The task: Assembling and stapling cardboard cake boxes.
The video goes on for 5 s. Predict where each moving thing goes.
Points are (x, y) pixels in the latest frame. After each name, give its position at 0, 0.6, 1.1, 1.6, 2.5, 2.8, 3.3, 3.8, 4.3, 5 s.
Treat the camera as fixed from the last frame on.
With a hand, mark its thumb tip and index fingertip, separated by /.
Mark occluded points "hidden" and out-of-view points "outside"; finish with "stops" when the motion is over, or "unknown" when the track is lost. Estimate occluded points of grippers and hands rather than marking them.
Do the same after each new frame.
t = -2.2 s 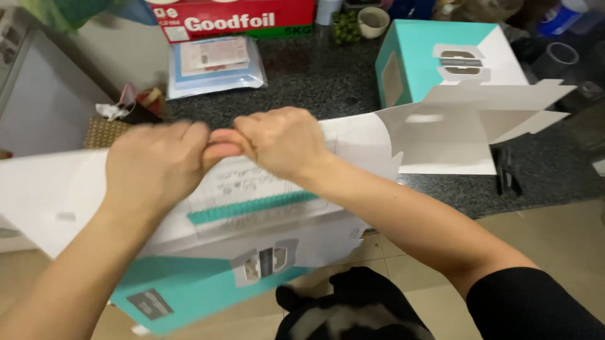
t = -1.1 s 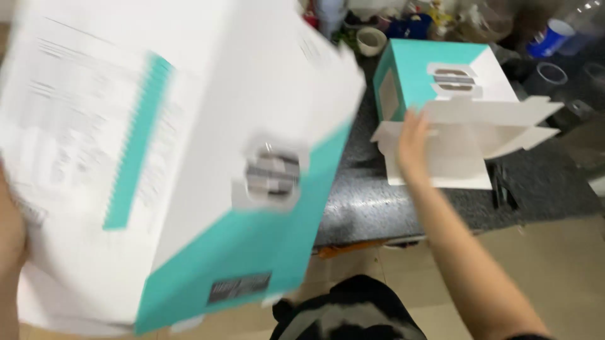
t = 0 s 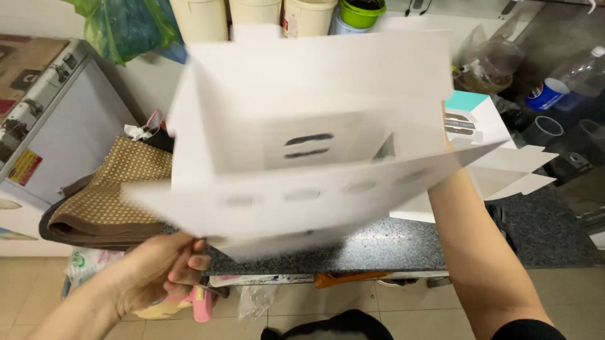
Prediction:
large teal and white cardboard cake box: (312, 146) (302, 159) (295, 183) (303, 221) (281, 185) (275, 190) (272, 184) stops
left hand: (199, 231)/(197, 249) (169, 103)/(195, 100) (210, 167)/(199, 135) (207, 222)/(200, 236) (211, 248)/(218, 235) (202, 248)/(210, 253) (229, 268)/(205, 216) (229, 256)/(226, 227) (249, 259)/(243, 227) (218, 248)/(231, 228)
right hand: (463, 57)/(416, 46) (428, 54)/(393, 48) (397, 142)/(380, 123) (389, 152)/(382, 151) (352, 231)/(344, 198) (368, 222)/(369, 216) (337, 247)/(339, 205) (330, 237)/(330, 215) (318, 245)/(316, 216) (332, 229)/(325, 215)

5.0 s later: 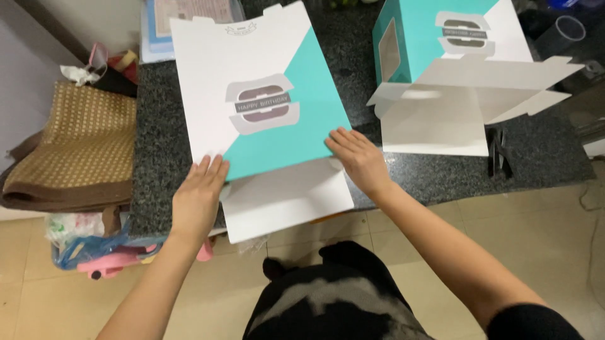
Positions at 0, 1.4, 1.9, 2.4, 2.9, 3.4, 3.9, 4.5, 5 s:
large teal and white cardboard cake box: (263, 113) (278, 96) (275, 94) (305, 93) (307, 95) (298, 91) (313, 95) (317, 90) (319, 88)
left hand: (212, 184)/(223, 161) (200, 178)/(196, 176) (194, 134)/(163, 145) (289, 192)/(270, 160) (305, 190)/(275, 158) (309, 159)/(269, 123) (290, 172)/(268, 147) (284, 187)/(274, 172) (284, 159)/(279, 151)
right hand: (336, 156)/(328, 141) (388, 140)/(381, 144) (353, 186)/(369, 159) (369, 167)/(387, 125) (369, 169)/(356, 129) (326, 155)/(321, 123) (328, 145)/(324, 124) (327, 143)/(326, 119) (334, 141)/(325, 119)

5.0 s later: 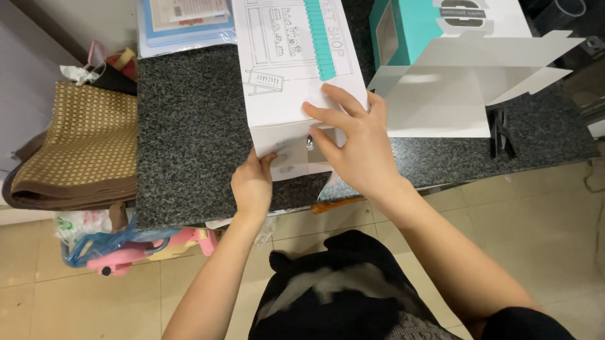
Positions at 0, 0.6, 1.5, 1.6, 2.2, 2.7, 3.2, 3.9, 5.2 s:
large teal and white cardboard cake box: (301, 80) (293, 76) (295, 77) (296, 77) (289, 73) (289, 75) (292, 82) (286, 83) (300, 92)
left hand: (271, 154)/(265, 147) (293, 164)/(281, 148) (289, 151)/(312, 132) (293, 147)/(318, 130) (288, 147)/(327, 117) (228, 153)/(227, 135) (266, 209)/(264, 194) (265, 184)/(274, 177) (280, 181)/(285, 167)
right hand: (317, 133)/(307, 111) (322, 180)/(353, 104) (306, 158)/(357, 114) (305, 158)/(355, 114) (311, 136)/(347, 116) (293, 182)/(340, 137) (288, 171)/(349, 138) (288, 148)/(354, 106) (304, 162)/(342, 137)

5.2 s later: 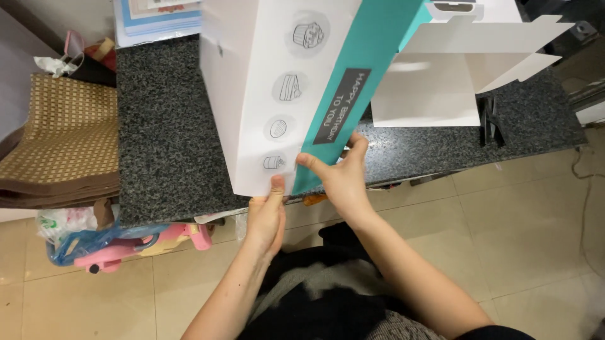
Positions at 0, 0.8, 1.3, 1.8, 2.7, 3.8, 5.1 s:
large teal and white cardboard cake box: (298, 85) (248, 81) (276, 73) (268, 89) (294, 96) (296, 96) (287, 95)
black plier stapler: (490, 121) (490, 121) (490, 121) (490, 121) (505, 127) (396, 158) (391, 149)
left hand: (276, 176)/(282, 161) (242, 179)/(219, 163) (250, 155)/(242, 159) (278, 179)/(283, 173) (337, 165)/(348, 110) (347, 161)/(342, 103) (237, 165)/(198, 150)
right hand: (302, 157)/(341, 132) (325, 152)/(338, 108) (318, 137)/(319, 126) (290, 170)/(278, 160) (504, 123)/(500, 133) (396, 171)/(403, 149) (388, 139)/(373, 146)

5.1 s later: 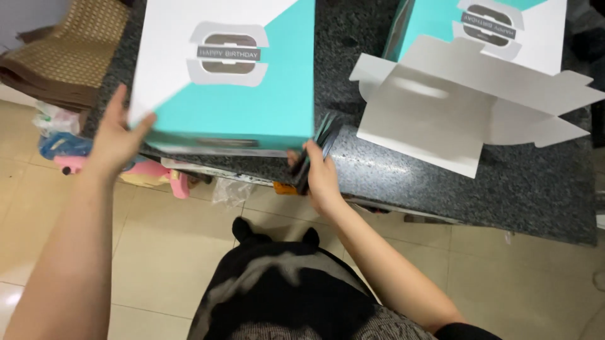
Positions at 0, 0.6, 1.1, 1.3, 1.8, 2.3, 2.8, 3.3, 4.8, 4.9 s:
large teal and white cardboard cake box: (227, 66) (201, 69) (216, 71) (200, 71) (205, 79) (205, 81) (203, 84) (201, 78) (208, 141) (214, 137)
black plier stapler: (315, 153) (320, 182) (344, 189) (347, 187) (334, 170) (332, 158) (329, 154) (347, 178) hidden hidden
left hand: (151, 117)/(123, 92) (305, 104)/(310, 67) (233, 123)/(277, 104) (203, 133)/(248, 117) (326, 108)/(298, 115) (323, 105)/(296, 115) (322, 106)/(301, 117) (318, 85)/(327, 64) (210, 195)/(214, 182) (215, 184)/(224, 177)
right hand: (312, 141)/(300, 145) (342, 161)/(309, 177) (349, 171)/(316, 189) (350, 168)/(317, 187) (334, 154)/(300, 175) (333, 141)/(301, 164) (328, 139)/(304, 160) (342, 160)/(321, 186) (249, 196)/(257, 178) (251, 181)/(260, 164)

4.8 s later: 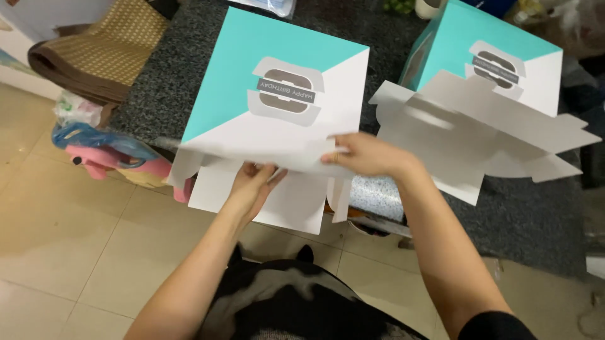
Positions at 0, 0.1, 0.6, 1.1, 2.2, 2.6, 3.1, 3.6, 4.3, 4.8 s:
large teal and white cardboard cake box: (279, 113) (282, 112) (294, 98) (299, 80) (273, 121) (262, 126) (259, 125) (255, 130) (263, 119) (268, 115)
left hand: (270, 163)/(268, 156) (276, 154)/(276, 153) (281, 120)/(289, 127) (274, 107)/(291, 110) (242, 150)/(252, 145) (191, 154)/(193, 144) (262, 194)/(254, 172) (345, 213)/(332, 188) (332, 188)/(326, 186) (286, 236)/(287, 228)
right hand: (322, 159)/(322, 149) (323, 147)/(324, 138) (328, 135)/(332, 129) (330, 124)/(332, 123) (331, 160)/(323, 170) (336, 159)/(324, 169) (353, 189)/(367, 170) (352, 205)/(342, 197) (333, 183)/(342, 192) (340, 166)/(341, 177)

